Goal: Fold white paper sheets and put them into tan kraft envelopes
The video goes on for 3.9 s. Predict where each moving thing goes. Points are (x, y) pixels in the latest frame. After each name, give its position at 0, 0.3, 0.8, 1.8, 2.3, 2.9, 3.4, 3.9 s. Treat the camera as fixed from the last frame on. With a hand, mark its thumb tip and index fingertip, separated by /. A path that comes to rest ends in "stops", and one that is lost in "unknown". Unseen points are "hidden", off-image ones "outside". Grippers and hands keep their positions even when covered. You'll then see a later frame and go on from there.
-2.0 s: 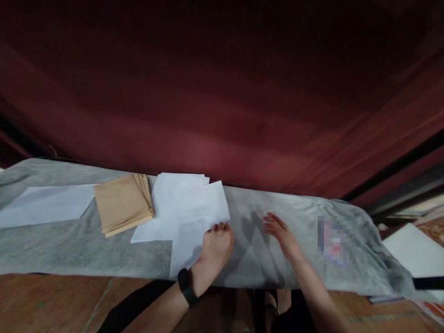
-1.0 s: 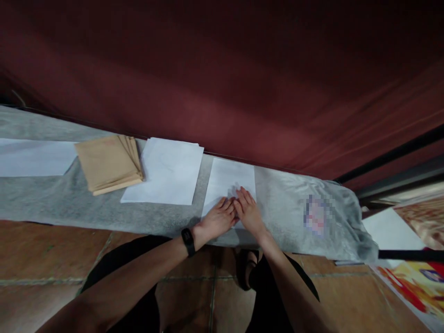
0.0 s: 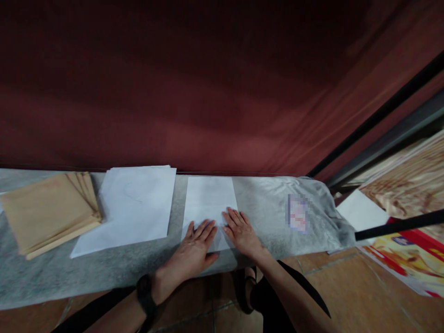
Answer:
left hand: (214, 255)/(218, 231) (192, 256)/(209, 235) (196, 233)/(196, 235) (188, 220)/(188, 216) (187, 221)/(184, 206) (198, 221)/(201, 208) (210, 220)/(210, 204) (201, 218)/(193, 203)
right hand: (226, 229)/(223, 215) (243, 227)/(228, 216) (240, 228)/(231, 219) (237, 214)/(238, 219) (238, 216)/(237, 218) (232, 212)/(233, 204) (213, 209)/(213, 199) (229, 207)/(235, 196)

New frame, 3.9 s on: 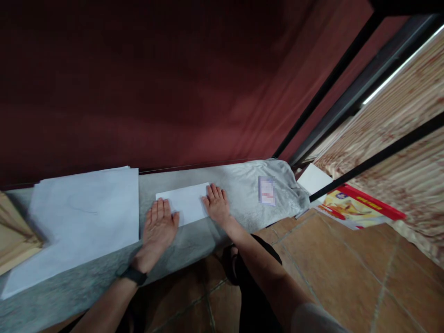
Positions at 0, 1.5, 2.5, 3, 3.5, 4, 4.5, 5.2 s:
left hand: (175, 215)/(165, 202) (186, 213)/(185, 200) (186, 214)/(178, 199) (185, 214)/(178, 200) (194, 215)/(189, 201) (189, 214)/(188, 200) (178, 213)/(169, 200) (180, 214)/(179, 201)
right hand: (204, 198)/(209, 187) (204, 199)/(206, 188) (202, 201)/(205, 189) (212, 197)/(212, 194) (214, 198)/(214, 199) (188, 202)/(188, 191) (194, 201)/(197, 189) (195, 201)/(199, 189)

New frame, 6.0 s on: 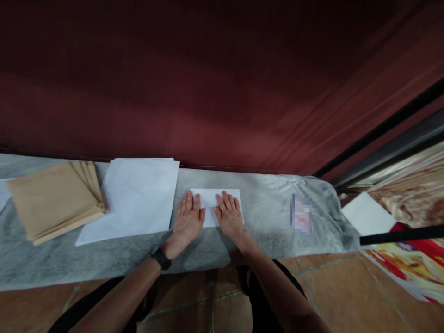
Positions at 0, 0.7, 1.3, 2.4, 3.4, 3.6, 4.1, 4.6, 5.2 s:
white paper sheet: (216, 207) (213, 207) (213, 208) (213, 199) (215, 202) (216, 202) (224, 209) (225, 213) (213, 210)
left hand: (202, 210)/(197, 196) (196, 200)/(190, 192) (196, 205)/(195, 202) (200, 208)/(199, 200) (195, 206)/(191, 197) (197, 209)/(195, 201) (203, 222)/(212, 211) (202, 222)/(218, 216) (190, 195)/(197, 198)
right hand: (216, 209)/(217, 197) (220, 208)/(222, 196) (227, 206)/(231, 194) (221, 221)/(213, 210) (218, 231)/(212, 212) (223, 224)/(214, 213) (239, 227)/(227, 223) (243, 229)/(230, 223) (228, 223)/(220, 210)

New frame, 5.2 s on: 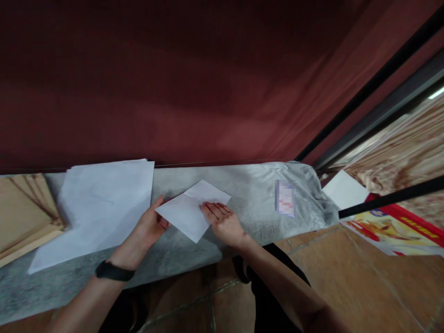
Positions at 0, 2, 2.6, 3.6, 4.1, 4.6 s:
left hand: (166, 196)/(175, 199) (181, 203)/(175, 191) (196, 215)/(198, 199) (196, 214)/(197, 196) (186, 215)/(177, 201) (200, 207)/(200, 192)
right hand: (211, 220)/(201, 207) (224, 203)/(223, 203) (192, 213)/(193, 198) (200, 213)/(199, 197) (221, 209)/(225, 195) (199, 204)/(199, 193)

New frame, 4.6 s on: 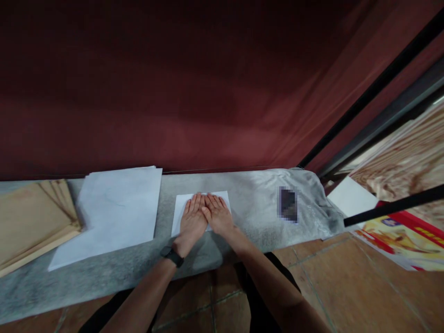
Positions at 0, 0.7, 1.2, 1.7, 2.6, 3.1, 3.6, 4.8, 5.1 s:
left hand: (204, 212)/(204, 198) (187, 214)/(178, 200) (198, 231)/(197, 213) (187, 234)/(182, 216) (193, 214)/(187, 200) (189, 216)/(183, 201) (199, 214)/(200, 199) (184, 215)/(173, 200) (180, 204)/(182, 196)
right hand: (203, 209)/(204, 198) (226, 205)/(230, 193) (204, 234)/(208, 214) (222, 226)/(227, 209) (211, 209)/(215, 196) (221, 209)/(225, 195) (205, 211)/(205, 199) (195, 237)/(201, 214) (200, 219)/(199, 207)

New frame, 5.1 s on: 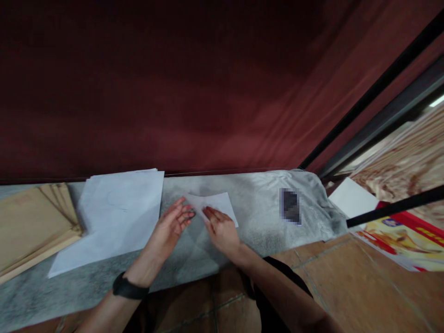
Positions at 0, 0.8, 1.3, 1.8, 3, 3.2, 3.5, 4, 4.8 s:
left hand: (183, 206)/(185, 199) (187, 214)/(173, 194) (183, 215)/(186, 200) (200, 226)/(205, 207) (206, 239)/(209, 219) (201, 236)/(199, 217) (194, 227)/(188, 213) (202, 218)/(205, 203) (190, 215)/(181, 202)
right hand: (204, 222)/(202, 210) (232, 208)/(234, 202) (234, 220)/(234, 209) (200, 224)/(201, 208) (205, 232)/(205, 215) (213, 228)/(216, 210) (220, 219)/(226, 206) (203, 210)/(204, 199) (223, 206)/(229, 194)

